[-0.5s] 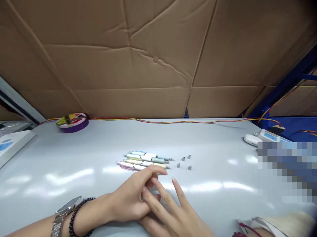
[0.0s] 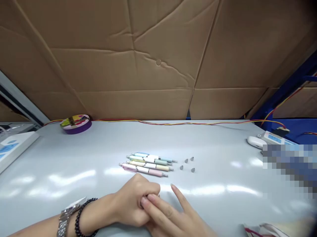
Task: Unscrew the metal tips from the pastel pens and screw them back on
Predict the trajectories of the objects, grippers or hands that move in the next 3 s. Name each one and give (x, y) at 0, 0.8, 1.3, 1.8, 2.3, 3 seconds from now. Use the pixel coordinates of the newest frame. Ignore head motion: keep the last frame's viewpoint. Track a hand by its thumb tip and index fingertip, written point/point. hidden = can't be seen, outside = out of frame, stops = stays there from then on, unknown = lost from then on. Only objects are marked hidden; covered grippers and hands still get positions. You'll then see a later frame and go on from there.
left hand: (155, 207)/(145, 204) (156, 197)/(143, 199) (155, 199)/(143, 201) stops
right hand: (154, 223)/(144, 215) (150, 230)/(144, 213) (150, 224)/(145, 213) (150, 232)/(143, 214) (150, 235)/(142, 211) outside/(142, 207)

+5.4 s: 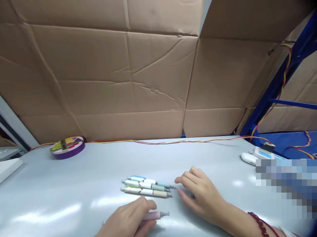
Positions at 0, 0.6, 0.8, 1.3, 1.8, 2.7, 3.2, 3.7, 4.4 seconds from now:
pink pen: (144, 217) (149, 219) (150, 219) (148, 220) (148, 222) (149, 220) (148, 224) stops
metal pen tip: (180, 194) (180, 194) (180, 194) (180, 194) (180, 194) (178, 201) (177, 206) (168, 216) (167, 215)
left hand: (152, 218)/(154, 219) (161, 211)/(158, 210) (161, 209)/(158, 209) (162, 211)/(159, 211) (162, 212)/(160, 212) (162, 213)/(160, 212) (162, 220)/(161, 214) (164, 223)/(160, 219) (163, 217)/(156, 223)
right hand: (182, 188)/(176, 185) (185, 194)/(176, 193) (184, 189)/(175, 188) (190, 188)/(186, 193) (192, 193)/(187, 192) (184, 193)/(177, 189) (181, 205)/(179, 206) (176, 218)/(172, 219) (173, 216)/(170, 221)

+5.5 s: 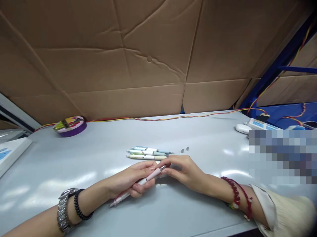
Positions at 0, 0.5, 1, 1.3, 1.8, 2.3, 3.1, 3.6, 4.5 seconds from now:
pink pen: (139, 184) (139, 187) (140, 190) (140, 195) (140, 196) (141, 195) (140, 199) (151, 181) (142, 178)
metal pen tip: (163, 168) (163, 169) (163, 170) (163, 171) (160, 164) (163, 167) (165, 176) (164, 173) hidden
left hand: (159, 167)/(157, 175) (160, 169)/(157, 180) (162, 173)/(159, 182) (162, 172)/(161, 179) (160, 173)/(157, 172) (160, 172)/(157, 177) (162, 172)/(160, 182) (159, 173)/(159, 182) (161, 182)/(160, 184)
right hand: (162, 171)/(157, 170) (164, 175)/(159, 177) (165, 177)/(159, 179) (166, 173)/(159, 168) (160, 166)/(156, 166) (165, 169)/(163, 167) (167, 179)/(169, 181) (167, 182)/(159, 169) (177, 183)/(164, 185)

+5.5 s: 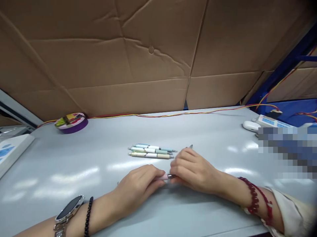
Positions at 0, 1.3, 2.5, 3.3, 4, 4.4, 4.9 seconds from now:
pink pen: (154, 178) (135, 186) (176, 133) (177, 143) stops
metal pen tip: (169, 176) (169, 193) hidden (194, 141) stops
left hand: (161, 180)/(161, 182) (161, 190)/(161, 196) (165, 206)/(170, 195) (170, 196)/(166, 196) (170, 197)/(166, 200) (171, 194)/(166, 196) (166, 189)/(165, 193)
right hand: (169, 183)/(171, 177) (172, 183)/(187, 205) (194, 130)/(193, 137) (174, 215)/(176, 214) (177, 210)/(184, 217) (176, 208)/(181, 214) (178, 203)/(180, 209)

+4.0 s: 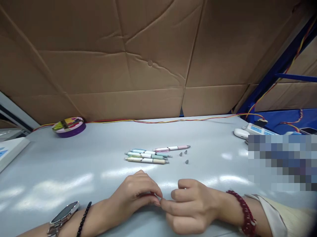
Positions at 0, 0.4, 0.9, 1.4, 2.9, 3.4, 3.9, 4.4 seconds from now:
left hand: (164, 199)/(160, 203) (164, 196)/(161, 199) (160, 191)/(159, 196) (162, 206)/(158, 208) (162, 225)/(161, 213) (162, 223)/(160, 211) (156, 215)/(159, 209) (155, 213)/(159, 209)
right hand: (170, 212)/(177, 219) (170, 210)/(175, 216) (171, 205)/(174, 211) (174, 223)/(179, 222) (175, 228)/(179, 221) (176, 225)/(176, 221) (176, 227)/(173, 224) (176, 223)/(175, 222)

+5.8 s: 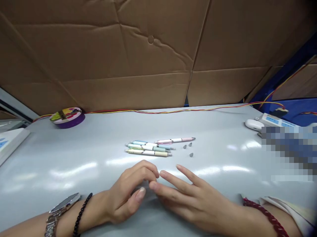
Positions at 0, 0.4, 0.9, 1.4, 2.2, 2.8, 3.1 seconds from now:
pale yellow pen: (149, 153) (149, 153) (149, 153) (149, 153) (151, 166) (154, 181) (152, 177)
metal pen tip: (191, 155) (191, 155) (191, 155) (191, 155) (180, 158) (180, 168) (182, 169)
left hand: (146, 194)/(157, 192) (147, 184)/(155, 189) (149, 183)/(155, 189) (153, 191)/(150, 199) (152, 169)/(159, 166) (155, 185)/(164, 176) (156, 180)/(160, 177)
right hand: (171, 204)/(158, 198) (170, 204)/(158, 198) (169, 201)/(160, 195) (181, 196)/(172, 192) (185, 159)/(181, 160) (185, 170)/(182, 170) (186, 170)/(183, 169)

